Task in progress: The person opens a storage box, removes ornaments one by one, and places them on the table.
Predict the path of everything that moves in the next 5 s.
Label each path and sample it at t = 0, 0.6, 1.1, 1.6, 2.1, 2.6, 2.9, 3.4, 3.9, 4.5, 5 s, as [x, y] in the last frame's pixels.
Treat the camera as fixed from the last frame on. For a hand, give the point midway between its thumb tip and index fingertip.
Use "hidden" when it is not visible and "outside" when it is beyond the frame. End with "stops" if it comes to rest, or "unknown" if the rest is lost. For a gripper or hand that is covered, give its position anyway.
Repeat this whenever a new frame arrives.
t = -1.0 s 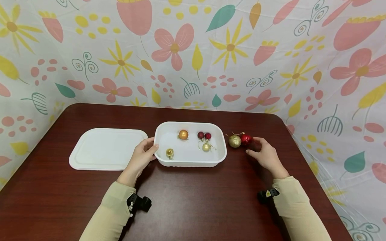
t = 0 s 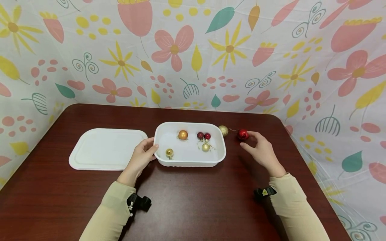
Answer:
right hand: [251, 138] [243, 135] [234, 134] [224, 134] [215, 135] [206, 135] [201, 135] [194, 135] [188, 135] [187, 138] [189, 141]

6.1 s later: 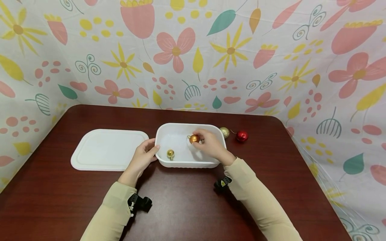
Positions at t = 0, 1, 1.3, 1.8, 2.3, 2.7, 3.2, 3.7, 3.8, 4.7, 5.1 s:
orange ball ornament: [195, 139] [208, 138] [215, 137] [229, 132] [234, 133] [235, 135] [234, 136] [232, 140] [232, 141] [233, 142] [233, 138]
right hand: [199, 139] [213, 137] [220, 136] [235, 132] [240, 133] [241, 134] [241, 136] [240, 141] [239, 143] [240, 141] [240, 138]

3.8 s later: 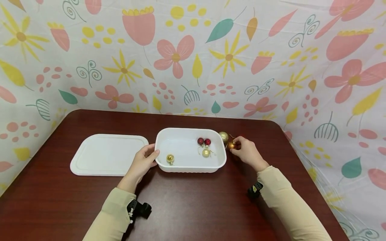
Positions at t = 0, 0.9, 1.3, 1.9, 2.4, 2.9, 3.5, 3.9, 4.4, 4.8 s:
orange ball ornament: [231, 145] [232, 146] [232, 142] hidden hidden [231, 137] stops
right hand: [239, 146] [239, 145] [239, 142] [233, 139] [225, 140] [215, 145] [211, 150] [211, 151] stops

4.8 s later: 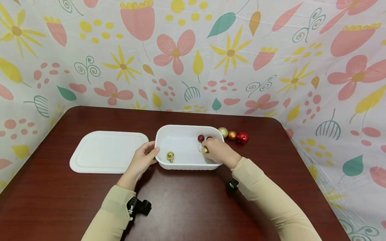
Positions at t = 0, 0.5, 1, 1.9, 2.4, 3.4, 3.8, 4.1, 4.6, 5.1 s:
small pale gold ball ornament: [206, 149] [207, 146] [211, 141] [219, 137] [226, 138] [234, 141] [234, 141] [233, 143] [229, 145] [227, 144]
right hand: [212, 151] [211, 148] [215, 141] [223, 135] [231, 138] [239, 140] [240, 140] [239, 141] [235, 144] [233, 144]

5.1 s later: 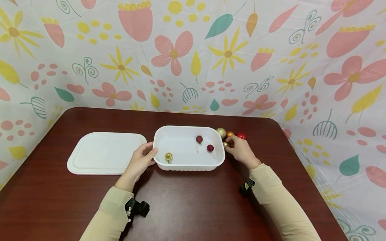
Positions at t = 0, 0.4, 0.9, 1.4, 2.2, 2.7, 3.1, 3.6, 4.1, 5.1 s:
small shiny gold ball ornament: [168, 156] [168, 156] [168, 156] [168, 156] [168, 156] [168, 156] [168, 156] [168, 156] [169, 157] [180, 151]
right hand: [232, 144] [233, 143] [231, 139] [220, 139] [196, 146] [183, 150] [176, 152] [173, 155] [174, 158] [186, 152]

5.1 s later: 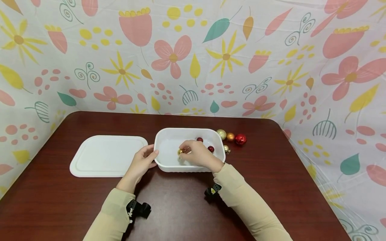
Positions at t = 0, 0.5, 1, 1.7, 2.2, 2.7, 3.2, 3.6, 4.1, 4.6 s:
small shiny gold ball ornament: [180, 152] [188, 150] [194, 148] [204, 145] [213, 142] [224, 141] [233, 142] [234, 145] [235, 147] [231, 147]
right hand: [186, 153] [193, 151] [199, 148] [211, 145] [218, 143] [231, 141] [239, 142] [241, 145] [241, 147] [238, 147]

